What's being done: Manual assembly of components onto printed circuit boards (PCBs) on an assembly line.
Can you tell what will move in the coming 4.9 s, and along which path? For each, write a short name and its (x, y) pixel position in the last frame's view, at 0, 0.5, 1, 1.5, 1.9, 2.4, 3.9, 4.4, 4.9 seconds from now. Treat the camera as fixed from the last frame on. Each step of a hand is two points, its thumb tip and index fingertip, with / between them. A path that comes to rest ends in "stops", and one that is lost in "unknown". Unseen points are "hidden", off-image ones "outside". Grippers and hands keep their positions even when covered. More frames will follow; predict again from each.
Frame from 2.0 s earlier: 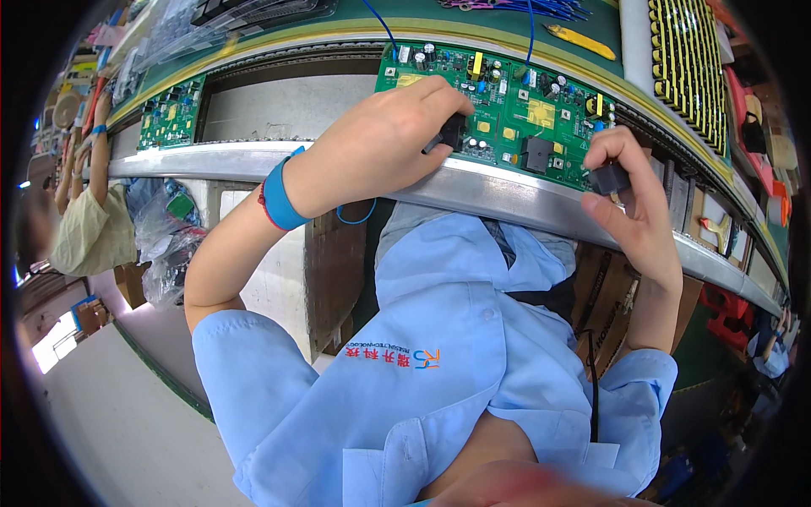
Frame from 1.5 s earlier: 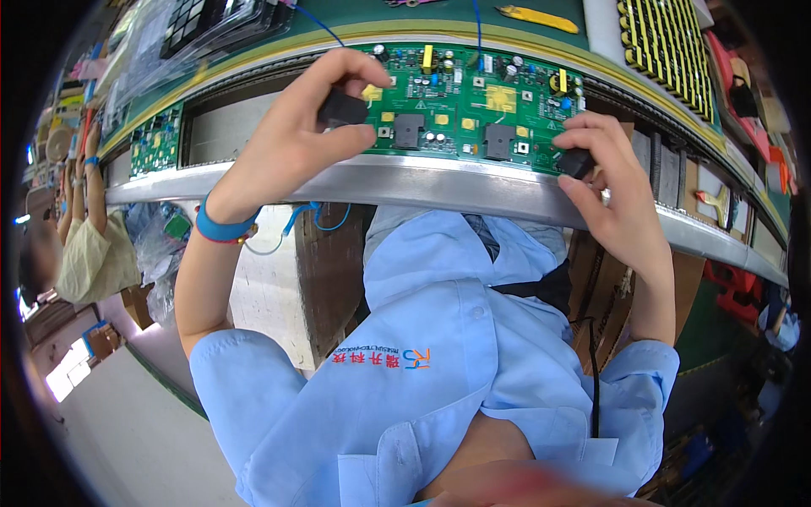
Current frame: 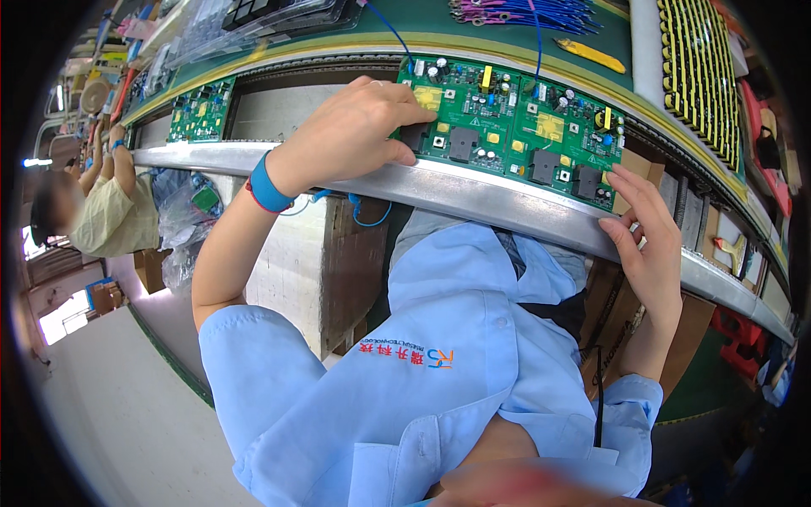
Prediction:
green circuit board: (509, 124) (509, 124) (662, 178) (736, 226) (743, 237) stops
green circuit board: (200, 112) (200, 112) (200, 112) (200, 112) (216, 107) (323, 102) (496, 119) stops
black relay: hidden hidden hidden hidden hidden hidden (549, 75) (534, 161) (528, 160)
black relay: hidden hidden hidden hidden hidden hidden (589, 82) (555, 184) (585, 158)
left hand: (400, 157)/(426, 117) (390, 99)/(390, 103) (585, 172)/(571, 161) (172, 122)/(166, 114) (183, 143)/(175, 133) (269, 143)/(259, 119) (240, 25)/outside (240, 23)/outside (273, 24)/(300, 2)
right hand: (609, 224)/(610, 176) (583, 228)/(585, 188) (600, 210)/(581, 182) (705, 239)/(706, 223) (683, 153)/(683, 126) (285, 2)/outside (552, 106)/(531, 60) (541, 184)/(524, 126) (556, 169)/(551, 121)

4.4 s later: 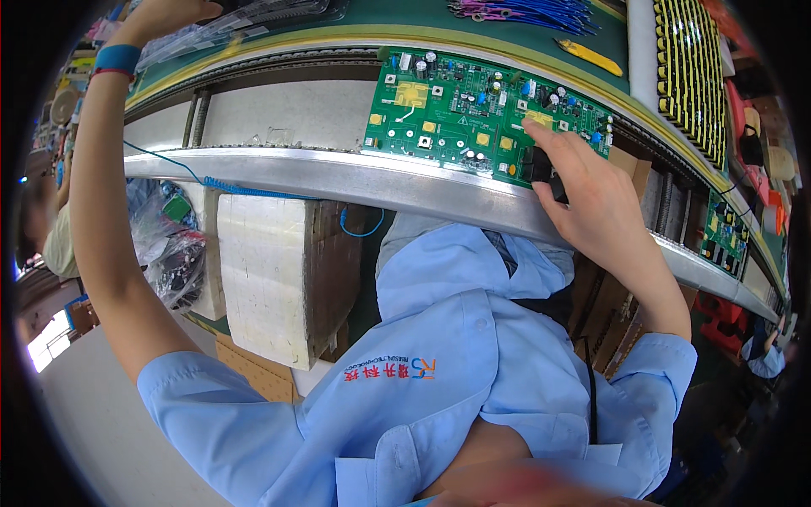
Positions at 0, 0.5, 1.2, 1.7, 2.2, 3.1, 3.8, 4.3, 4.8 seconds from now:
black relay: (560, 188) (594, 165) (615, 187) (582, 179) stops
black relay: hidden (271, 23) (446, 144) stops
black relay: hidden hidden hidden (411, 116) (401, 114) (396, 133) stops
left hand: (215, 13)/outside (259, 9)/outside (432, 164)/(466, 121) (432, 153)/(445, 100) (397, 139)/(408, 79) (402, 88)/(426, 49) outside outside outside
right hand: (542, 186)/(529, 128) (560, 172)/(559, 125) (595, 208)/(600, 164) (584, 203)/(579, 142) (605, 187)/(606, 123) (624, 149)/(627, 98) outside unknown

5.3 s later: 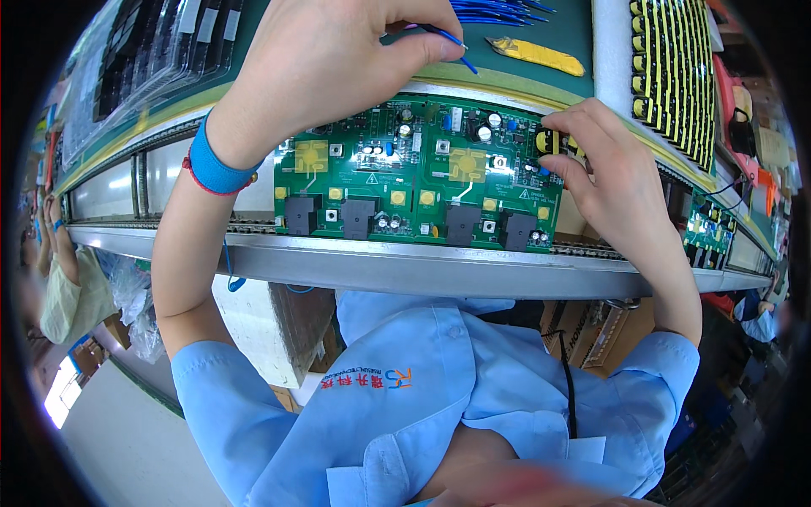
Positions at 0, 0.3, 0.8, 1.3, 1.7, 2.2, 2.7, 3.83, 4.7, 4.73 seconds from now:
green circuit board: (418, 171) (418, 171) (418, 171) (418, 171) (418, 171) (418, 171) (418, 171) (418, 171) (452, 162) (468, 162)
yellow and black transformer: (574, 147) (567, 149) (580, 138) (591, 142) (584, 129) (547, 138) (532, 139) (440, 110) (457, 121) (457, 121)
blue wire with ring terminal: (446, 41) (441, 66) (456, 97) (494, 69) (523, 50) stops
blue wire with ring terminal: hidden (447, 91) hidden hidden hidden hidden hidden hidden (310, 47) (310, 47)
left hand: (437, 51)/(441, 36) (431, 76)/(424, 66) (442, 88)/(428, 89) (435, 64)/(438, 58) (332, 40)/outside (276, 96)/(259, 97) (282, 101)/(287, 91) (242, 82)/(230, 83) (307, 146)/(312, 153) (315, 147)/(319, 152)
right hand: (552, 160)/(556, 130) (544, 163)/(548, 131) (569, 156)/(554, 128) (569, 165)/(563, 139) (584, 139)/(563, 117) (530, 156)/(516, 125) (511, 161)/(497, 126) (416, 134)/(371, 91) (364, 276)/(344, 251) (364, 273)/(344, 248)

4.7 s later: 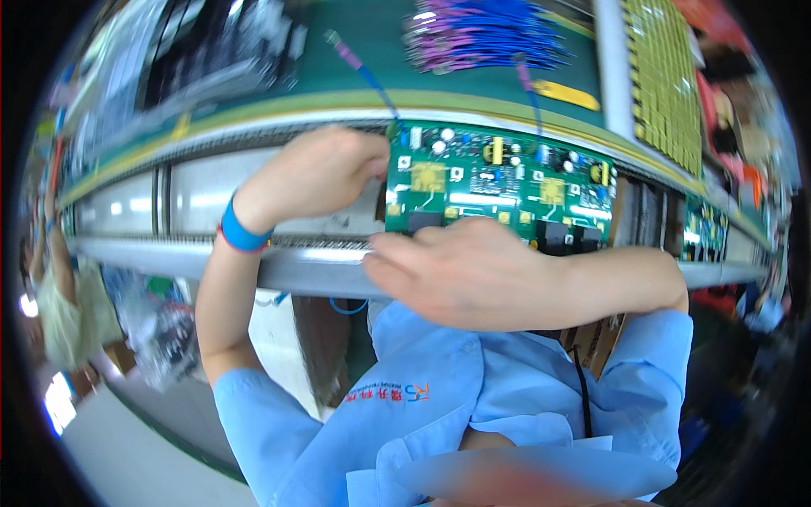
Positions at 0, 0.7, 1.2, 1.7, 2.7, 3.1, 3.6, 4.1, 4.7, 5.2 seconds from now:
green circuit board: (705, 231) (705, 231) (723, 241) (735, 243) hidden hidden hidden hidden hidden hidden
green circuit board: (504, 184) (623, 206) (660, 209) (699, 220) hidden hidden hidden hidden hidden hidden
orange-handled pliers: hidden (574, 203) (574, 203) (574, 203) (538, 214) (526, 199) (529, 205) (531, 199) (524, 194) (533, 195)
left hand: (371, 168)/(373, 174) (481, 195)/(471, 193) (461, 211)/(454, 203) (464, 219)/(459, 207) (527, 194)/(528, 188) (506, 180)/(505, 175) (519, 188)/(513, 169) (507, 173)/(504, 164) (505, 172)/(497, 164) (504, 169)/(510, 160)
right hand: (422, 282)/(404, 259) (545, 238)/(546, 229) (624, 233)/(618, 224) (673, 231)/(669, 224) (710, 178)/(713, 176) (599, 118)/(590, 107) (539, 178)/(525, 170) (543, 170)/(523, 164) stops

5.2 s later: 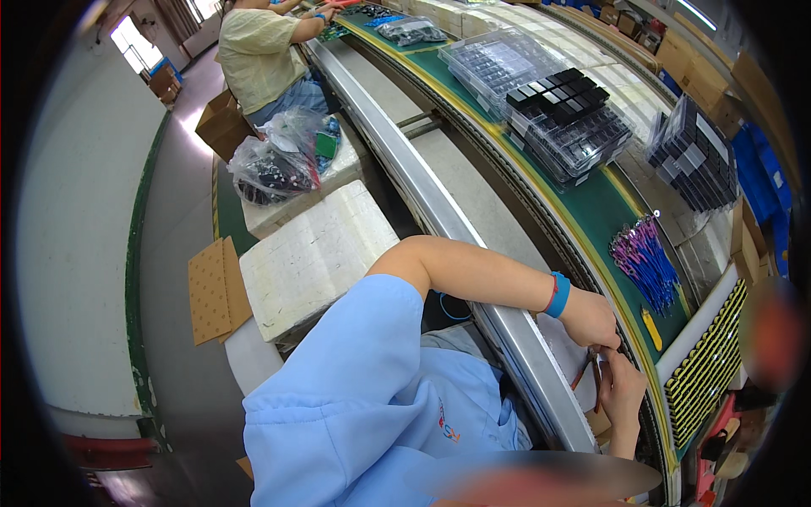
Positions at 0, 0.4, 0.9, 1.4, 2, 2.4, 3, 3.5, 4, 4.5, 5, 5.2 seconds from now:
green circuit board: hidden hidden (389, 74) (389, 74) (389, 74) (397, 85) (417, 115) (526, 236) (587, 342) (579, 344) stops
black relay: hidden hidden hidden hidden hidden hidden hidden hidden hidden hidden (649, 201) (657, 310)
black relay: hidden hidden hidden hidden hidden hidden hidden hidden hidden hidden (660, 224) (649, 278)
left hand: (590, 347)/(596, 346) (590, 349)/(594, 346) (590, 350)/(594, 345) (596, 347)/(604, 339) (388, 70)/(392, 64) (353, 81)/(348, 65) (364, 93)/(366, 86) (460, 193)/(476, 182) (537, 319)/(569, 319) (543, 103)/(563, 87) (551, 111)/(575, 101) (542, 89)/(569, 90)
right hand: (606, 365)/(604, 350) (605, 367)/(603, 354) (603, 366)/(602, 353) (613, 367)/(610, 349) (653, 369)/(663, 349) (650, 377)/(652, 372) (640, 361)/(644, 351) (643, 305)/(648, 289) (569, 126)/(578, 103) (557, 110)/(572, 100) (670, 206)/(660, 187) (654, 313)/(658, 293)

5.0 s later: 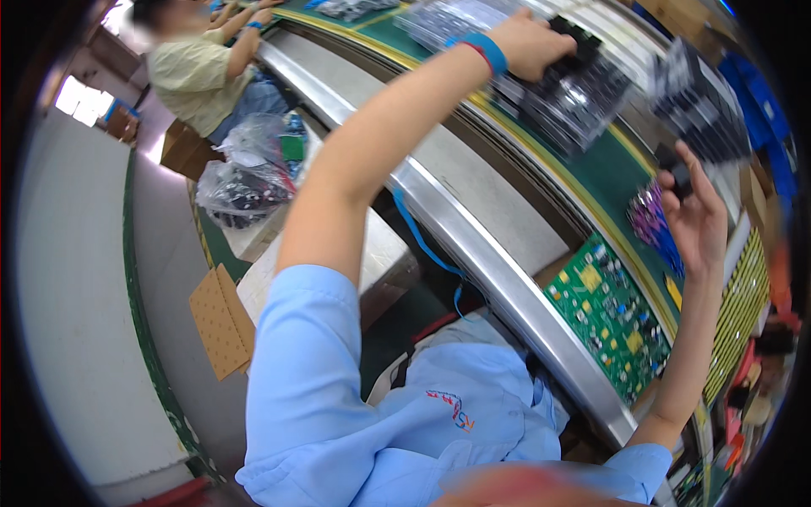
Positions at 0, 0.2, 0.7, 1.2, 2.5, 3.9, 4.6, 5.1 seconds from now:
black relay: (668, 160) (685, 276) (627, 358) stops
black relay: (682, 185) (675, 248) (628, 380) (623, 378) (647, 391) (630, 380) stops
black relay: hidden hidden (595, 230) (599, 297) (594, 319) stops
black relay: hidden hidden (555, 234) (570, 273) (577, 269) (554, 291) (545, 285) (545, 285)
left hand: (537, 62)/(562, 48) (526, 40)/(556, 37) (597, 240)/(606, 222) (586, 313)/(611, 284) (582, 304)/(617, 280) (543, 297)/(578, 285) (657, 220)/(664, 212) (665, 197)/(661, 185)
right hand: (692, 166)/(676, 143) (683, 282)/(683, 256) (614, 373)/(640, 329) (610, 371)/(635, 331) (629, 399)/(652, 371) (629, 396)/(655, 355) (693, 334)/(707, 312) (694, 344)/(709, 328)

